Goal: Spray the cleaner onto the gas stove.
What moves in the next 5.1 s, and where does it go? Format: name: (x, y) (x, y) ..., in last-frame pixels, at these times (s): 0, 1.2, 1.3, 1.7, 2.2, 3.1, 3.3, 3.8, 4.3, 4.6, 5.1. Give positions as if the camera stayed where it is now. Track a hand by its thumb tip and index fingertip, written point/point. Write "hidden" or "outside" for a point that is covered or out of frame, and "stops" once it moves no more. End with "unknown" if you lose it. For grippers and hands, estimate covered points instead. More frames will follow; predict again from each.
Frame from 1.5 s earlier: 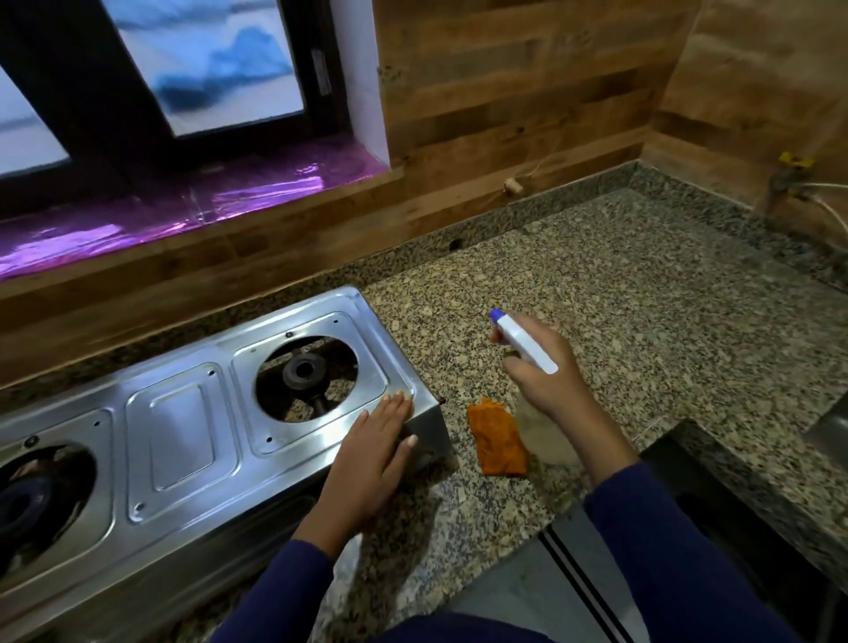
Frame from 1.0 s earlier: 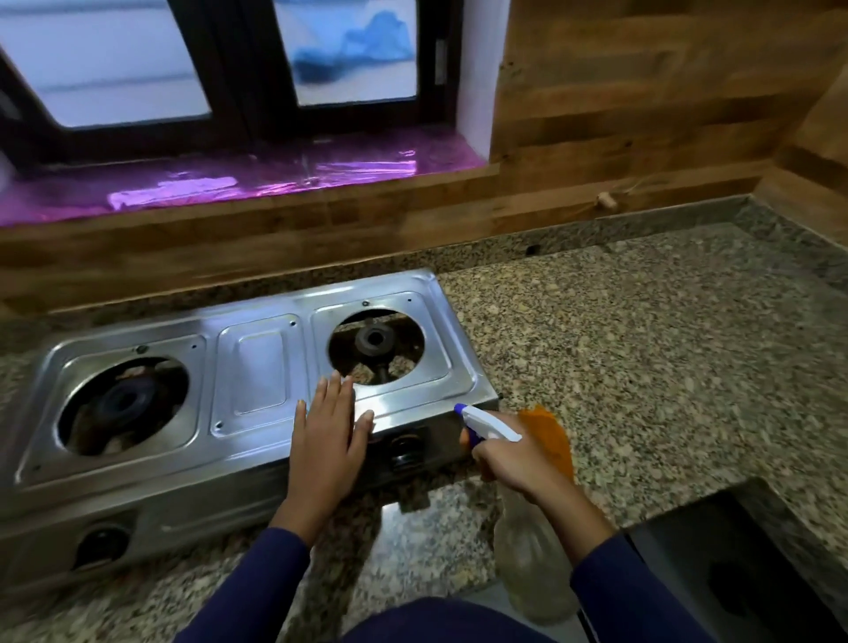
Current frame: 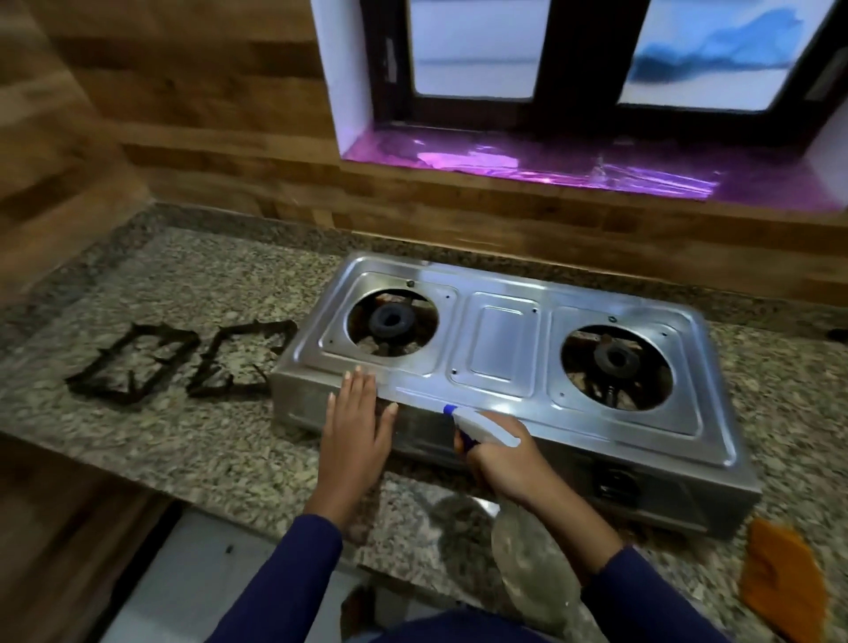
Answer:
clear spray bottle with white and blue trigger: (519, 528) (352, 441) (361, 451) (449, 474) (549, 525) (764, 568) (761, 539) (734, 559) outside outside outside
left hand: (391, 405)/(370, 370) (311, 354)/(307, 320) (324, 357)/(328, 321) (420, 379)/(427, 340) (484, 385)/(486, 347) (567, 392)/(553, 353) (567, 393)/(549, 354) (569, 394)/(548, 354) (610, 410)/(593, 363) (715, 442)/(698, 389) (716, 452)/(699, 401)
right hand: (476, 459)/(470, 452) (407, 373)/(394, 370) (428, 381)/(411, 372) (498, 426)/(494, 413) (549, 463)/(534, 445) (746, 493)/(745, 470) (718, 474)/(707, 452) (668, 471)/(661, 462) (768, 534)/(752, 524) (816, 563)/(797, 545) outside

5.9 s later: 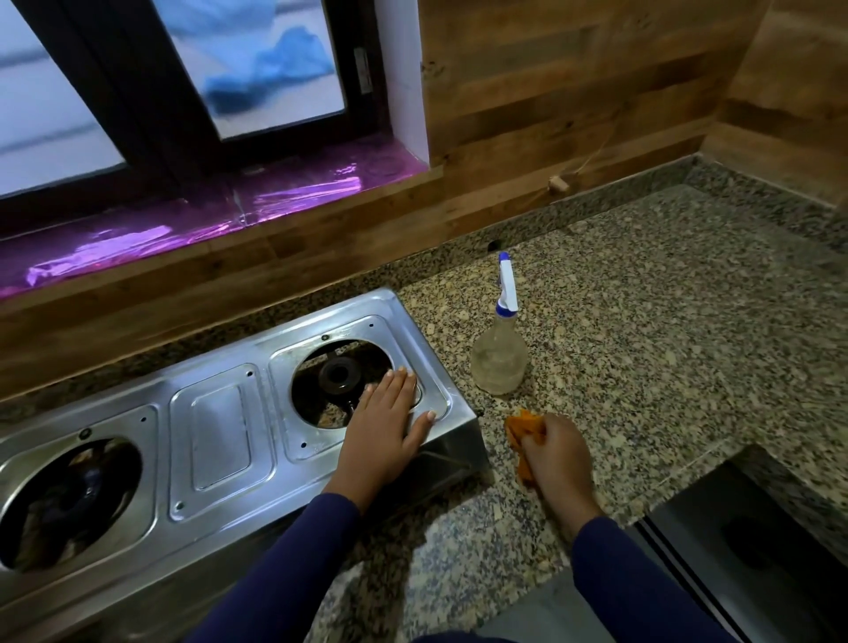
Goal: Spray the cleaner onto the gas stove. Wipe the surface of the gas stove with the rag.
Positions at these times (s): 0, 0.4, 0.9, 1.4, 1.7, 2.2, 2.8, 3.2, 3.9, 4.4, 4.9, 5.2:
orange rag: (525, 437) (534, 431) (520, 388) (519, 402) (521, 424) (572, 472) (557, 401) (536, 410) (509, 408) (436, 416) (430, 388) (403, 347)
left hand: (430, 412)/(411, 371) (430, 411)/(411, 371) (441, 405)/(423, 366) (479, 375)/(482, 375) (496, 368)/(493, 371) (526, 410)/(517, 421) (520, 351)/(515, 341) (513, 390)/(473, 351) (463, 417)/(470, 376) (435, 452)/(427, 434) (294, 444)/(278, 418) (292, 443)/(277, 411)
right hand: (525, 433)/(531, 433) (567, 410)/(560, 402) (555, 373)/(545, 366) (559, 354)/(543, 346) (536, 400)/(535, 357) (588, 400)/(592, 391) (590, 362)/(602, 360) (559, 374)/(572, 357) (524, 431)/(521, 373) (434, 371)/(433, 343) (389, 386)/(415, 351) (374, 342)/(388, 313)

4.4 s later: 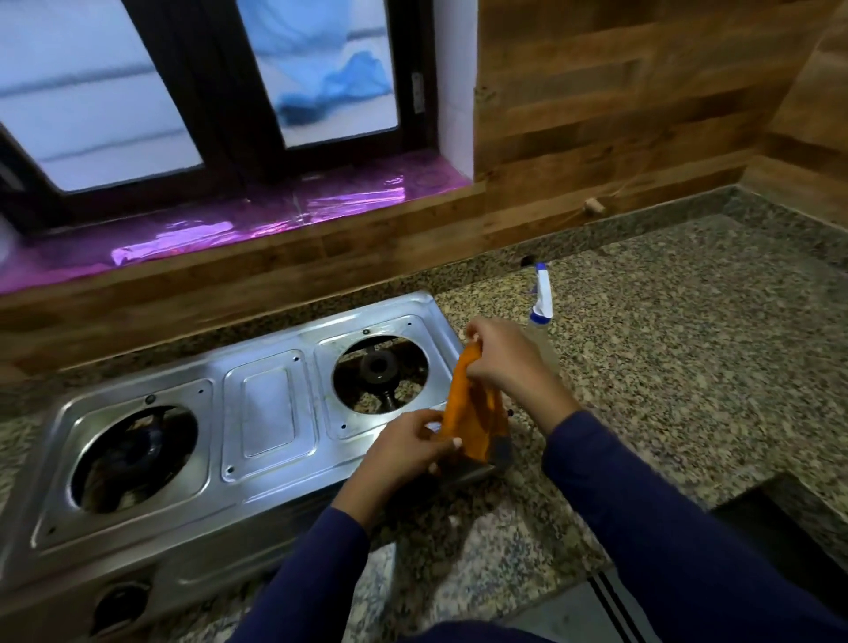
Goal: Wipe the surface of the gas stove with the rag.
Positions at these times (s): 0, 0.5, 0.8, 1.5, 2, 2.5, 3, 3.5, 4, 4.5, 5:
orange rag: (473, 404) (469, 383) (445, 346) (313, 332) (299, 350) (225, 381) (317, 351) (377, 407) (291, 439) (413, 392) (414, 421)
left hand: (470, 439)/(461, 424) (336, 424)/(321, 400) (333, 422)/(320, 393) (327, 425)/(310, 394) (253, 441)/(250, 420) (231, 439)/(213, 404) (225, 442)/(215, 402) (221, 441)/(223, 409) (226, 441)/(233, 413) (229, 443)/(236, 416) (236, 444)/(240, 418)
right hand: (471, 366)/(471, 341) (425, 379)/(451, 349) (412, 339)/(426, 313) (285, 343)/(288, 313) (288, 368)/(292, 336) (222, 404)/(221, 378) (293, 362)/(311, 334) (371, 421)/(384, 392) (273, 464)/(283, 430) (404, 404)/(414, 374) (385, 433)/(408, 402)

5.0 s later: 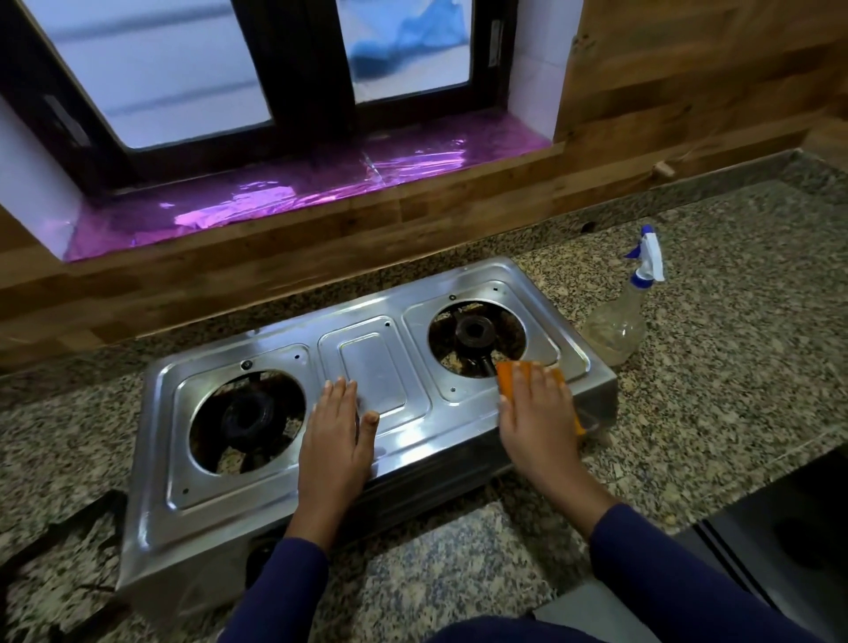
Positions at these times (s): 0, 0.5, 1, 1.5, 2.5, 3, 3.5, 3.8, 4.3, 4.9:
orange rag: (530, 384) (462, 404) (561, 382) (476, 428) (429, 423) (419, 381) (367, 321) (313, 322) (207, 354) (282, 419)
left hand: (371, 406)/(351, 382) (372, 407)/(351, 382) (374, 409)/(353, 383) (374, 409)/(353, 385) (370, 405)/(353, 382) (211, 458)/(198, 440) (177, 473)/(152, 448) stops
right hand: (504, 396)/(518, 366) (459, 420)/(465, 388) (558, 359)/(561, 348) (489, 382)/(475, 401) (418, 443)/(421, 407) (414, 370)/(401, 353) (345, 327)/(365, 306) (292, 330)/(310, 304) (211, 368)/(200, 339) (290, 418)/(262, 414)

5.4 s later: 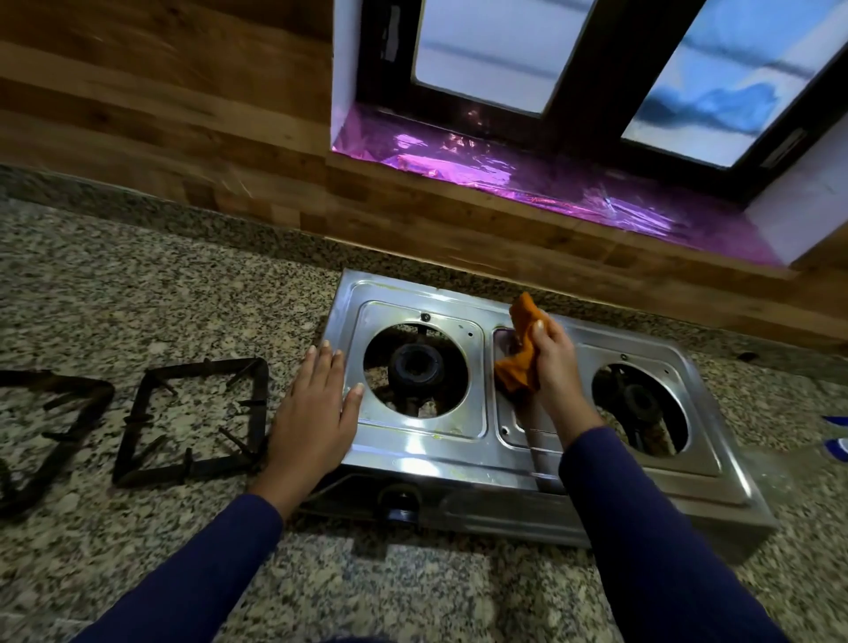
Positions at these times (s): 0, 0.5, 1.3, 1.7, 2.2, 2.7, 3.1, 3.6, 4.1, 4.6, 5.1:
orange rag: (522, 347) (473, 378) (490, 407) (463, 403) (399, 402) (362, 414) (340, 370) (351, 432) (379, 302) (467, 324) (397, 284)
left hand: (358, 384)/(338, 349) (358, 383)/(339, 348) (325, 379)/(335, 356) (320, 382)/(333, 353) (299, 353)/(343, 335) (379, 397)/(370, 360) (348, 352)/(342, 316) (374, 434)/(357, 384) (395, 295)/(384, 265) (483, 308)/(472, 288) (342, 323)/(339, 293)
right hand: (530, 326)/(519, 317) (473, 375)/(457, 365) (513, 385)/(499, 374) (463, 408)/(458, 393) (362, 398)/(398, 375) (440, 385)/(428, 373) (441, 384)/(430, 373) (442, 384)/(430, 373) (443, 385)/(431, 373) (497, 343)/(498, 325) (380, 300)/(397, 268)

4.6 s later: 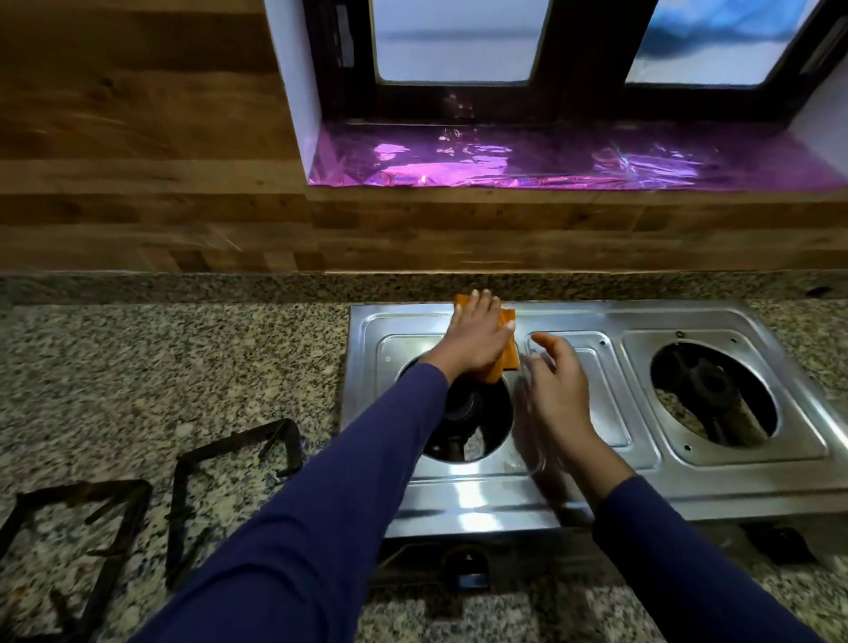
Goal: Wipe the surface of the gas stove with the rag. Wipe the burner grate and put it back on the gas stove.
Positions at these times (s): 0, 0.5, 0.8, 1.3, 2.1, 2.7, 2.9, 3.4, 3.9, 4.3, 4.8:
orange rag: (496, 338) (410, 311) (419, 313) (408, 309) (518, 460) (531, 399) (509, 479) (317, 521) outside (400, 460) (269, 539)
left hand: (509, 318)/(492, 296) (361, 371)/(351, 337) (360, 371)/(351, 336) (359, 371)/(350, 336) (357, 371)/(349, 337) (353, 390)/(346, 357) (342, 412)/(340, 379) (270, 465)/(292, 453) (223, 591)/(252, 567) (220, 547)/(230, 537) (206, 522)/(176, 510)
right hand: (534, 356)/(531, 334) (396, 334)/(406, 293) (418, 329)/(417, 297) (404, 330)/(402, 295) (529, 465)/(503, 443) (529, 389)/(508, 382) (518, 473)/(497, 467) (331, 518)/(308, 505) (316, 628)/(287, 623) (405, 424)/(386, 418) (279, 512)/(261, 496)

